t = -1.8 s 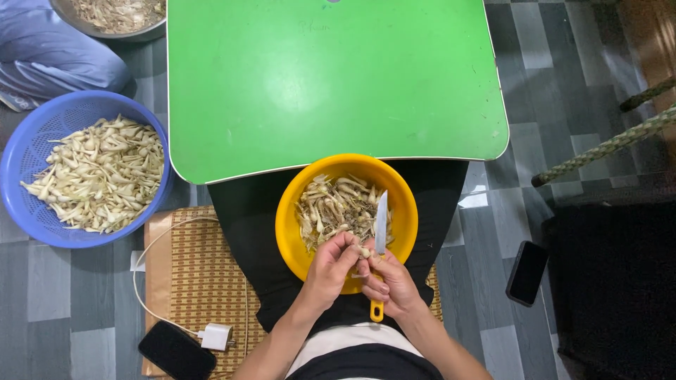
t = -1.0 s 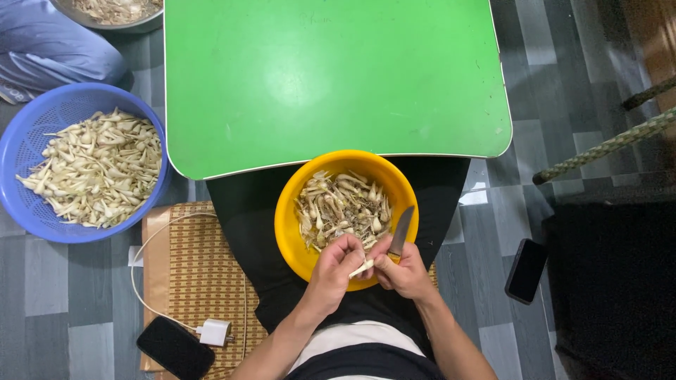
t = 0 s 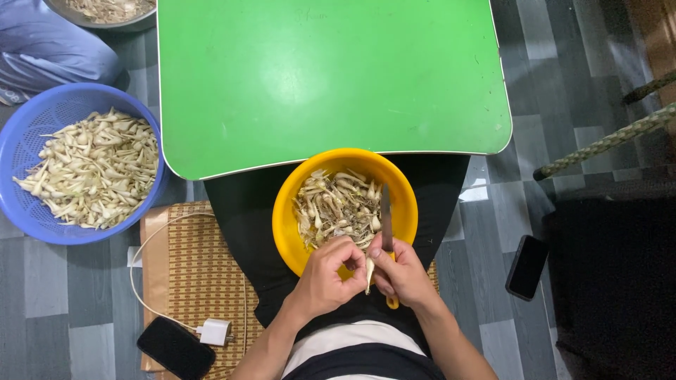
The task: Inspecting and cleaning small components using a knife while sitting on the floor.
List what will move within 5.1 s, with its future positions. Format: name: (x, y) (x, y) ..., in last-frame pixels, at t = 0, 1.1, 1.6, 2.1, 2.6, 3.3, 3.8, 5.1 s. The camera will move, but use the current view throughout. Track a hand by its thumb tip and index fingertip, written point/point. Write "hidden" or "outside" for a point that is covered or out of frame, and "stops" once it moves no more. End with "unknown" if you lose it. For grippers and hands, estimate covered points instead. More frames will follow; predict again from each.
small white scallion bulb: (369, 272) (364, 259) (365, 277) (367, 268) (363, 267) (362, 271) (365, 285) (355, 254)
left hand: (361, 268)/(357, 271) (356, 257)/(353, 262) (357, 263)/(352, 266) (365, 267)/(361, 269) (355, 259)/(354, 265) (353, 265)/(350, 271) (356, 274)/(351, 275) (349, 248)/(346, 255)
right hand: (371, 248)/(372, 263) (368, 243)/(372, 255) (365, 256)/(366, 263) (370, 246)/(371, 260) (364, 247)/(373, 260) (361, 252)/(366, 263) (371, 261)/(367, 272) (358, 258)/(349, 239)

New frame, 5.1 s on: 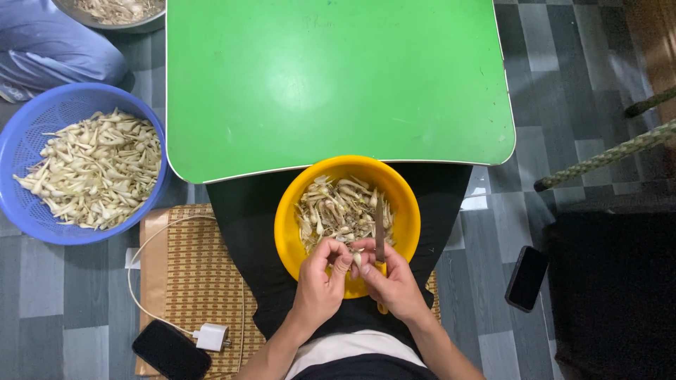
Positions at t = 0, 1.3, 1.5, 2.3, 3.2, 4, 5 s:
yellow-handled knife: (380, 255) (383, 269) (381, 273) (395, 269) (396, 272) (408, 264) (378, 279)
small white scallion bulb: (357, 261) (358, 270) (356, 275) (363, 266) (367, 274) (372, 254) (351, 248)
left hand: (352, 255)/(348, 262) (356, 257)/(361, 268) (355, 264)/(357, 274) (361, 273)/(356, 268) (359, 280)/(356, 281) (338, 248)/(342, 235) (354, 255)/(353, 245)
right hand: (360, 265)/(351, 246) (364, 271)/(366, 284) (362, 277)/(364, 287) (381, 267)/(374, 265) (381, 269)/(374, 269) (382, 257)/(379, 252) (363, 278)/(360, 261)

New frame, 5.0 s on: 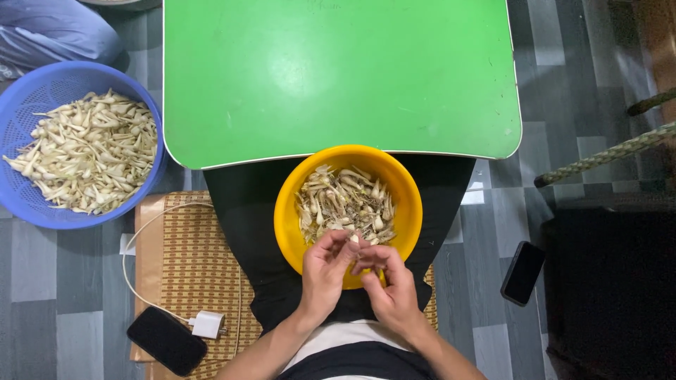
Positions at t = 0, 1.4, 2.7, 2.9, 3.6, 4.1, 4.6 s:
yellow-handled knife: (380, 272) (384, 264) (383, 267) (381, 265) (380, 268) (385, 270) (377, 245)
small white scallion bulb: (354, 241) (351, 258) (347, 258) (344, 255) (339, 254) (338, 254) (347, 254)
left hand: (357, 248)/(355, 238) (355, 251)/(358, 252) (349, 250)/(351, 245) (357, 255)/(357, 249) (357, 257)/(351, 245) (355, 255)/(347, 247) (362, 259)/(356, 253)
right hand: (365, 271)/(362, 254) (386, 270)/(379, 246) (385, 273)/(379, 249) (382, 269)/(376, 247) (380, 273)/(373, 249) (387, 275)/(379, 250) (386, 252)/(370, 230)

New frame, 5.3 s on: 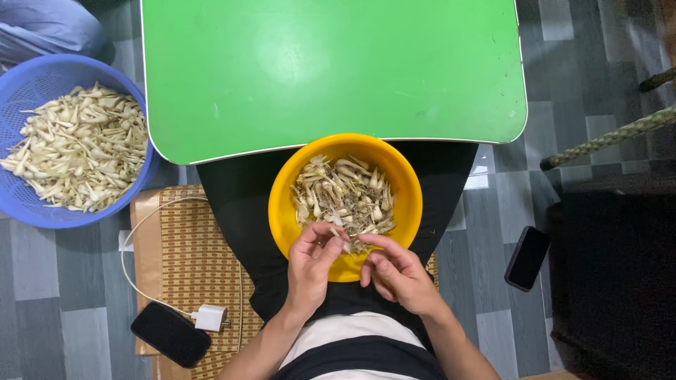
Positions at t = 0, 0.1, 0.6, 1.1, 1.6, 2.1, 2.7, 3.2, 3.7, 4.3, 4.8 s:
yellow-handled knife: (378, 251) (378, 256) (370, 258) (371, 262) (365, 256) (392, 225) (406, 233) (390, 236) (387, 246) (419, 230) (407, 237)
small white scallion bulb: (339, 235) (339, 234) (347, 247) (348, 245) (351, 248) (346, 247) (96, 193) hidden hidden hidden hidden
left hand: (341, 240)/(338, 235) (343, 241)/(341, 234) (350, 249)/(351, 238) (344, 249)/(344, 244) (349, 249)/(348, 246) (350, 240)/(352, 242) (97, 170)/(81, 159) (309, 189)/(309, 173) (357, 239)/(349, 230) (339, 226)/(337, 226) (362, 245)/(356, 243)
right hand: (377, 260)/(359, 237) (381, 260)/(363, 235) (372, 263)/(358, 235) (375, 267)/(357, 242) (367, 263)/(354, 249) (391, 235)/(379, 234) (401, 243)/(406, 216) (380, 256)/(382, 235) (362, 256)/(366, 235) (389, 229)/(392, 218) (377, 240)/(376, 232)

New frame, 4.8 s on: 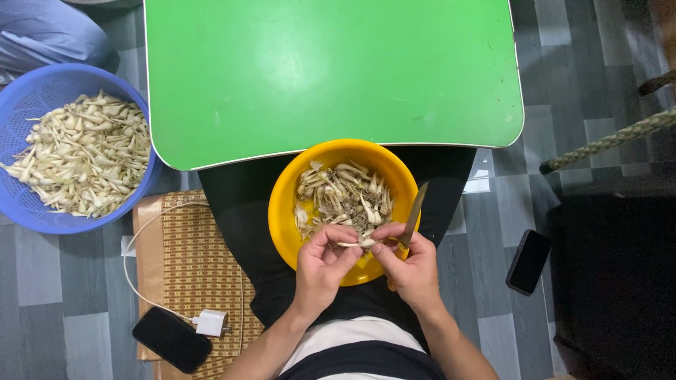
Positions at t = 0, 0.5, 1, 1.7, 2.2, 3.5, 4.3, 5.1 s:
yellow-handled knife: (405, 241) (394, 254) (401, 240) (401, 244) (407, 244) (403, 259) (392, 259) (377, 269)
small white scallion bulb: (360, 244) (366, 246) (364, 260) (362, 246) (371, 246) (364, 255) (356, 250) (352, 259)
left hand: (360, 249)/(354, 246) (360, 247)/(357, 248) (358, 239)/(361, 246) (348, 238)/(351, 244) (342, 237)/(353, 220) (329, 224)/(336, 239) (363, 254)/(366, 243) (361, 256)/(356, 257)
right hand: (375, 244)/(374, 236) (371, 246)/(373, 238) (369, 249)/(374, 245) (366, 249)/(369, 234) (379, 243)/(379, 238) (375, 261)/(371, 251) (371, 257)/(372, 246) (378, 275)/(364, 248)

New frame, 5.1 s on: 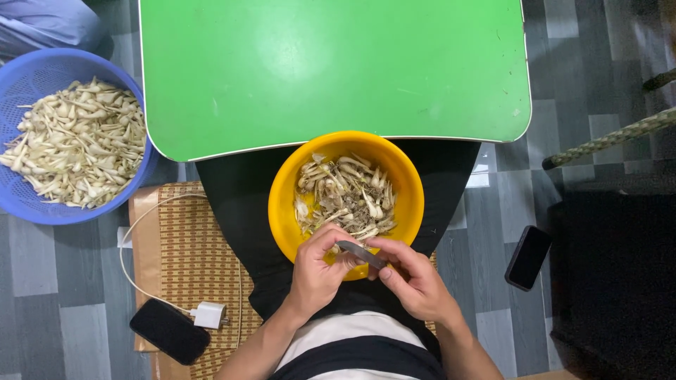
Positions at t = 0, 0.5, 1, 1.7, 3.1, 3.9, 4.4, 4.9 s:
yellow-handled knife: (380, 265) (387, 240) (381, 273) (377, 271) (392, 254) (375, 264) (374, 262) (367, 250)
small white scallion bulb: (355, 254) (375, 267) (360, 258) (361, 259) (359, 251) (357, 249) (354, 245) (362, 250)
left hand: (364, 251)/(358, 252) (380, 272)/(374, 269) (361, 259)/(357, 253) (367, 266)/(363, 257) (365, 254)/(366, 255) (357, 245)/(351, 244) (350, 242)/(344, 251) (360, 247)/(355, 253)
right hand: (381, 270)/(367, 243) (386, 244)/(368, 212) (381, 279)/(365, 250) (379, 276)/(368, 261) (372, 253)/(371, 263) (375, 269)/(361, 240) (375, 268)/(361, 240) (370, 257)/(364, 245)

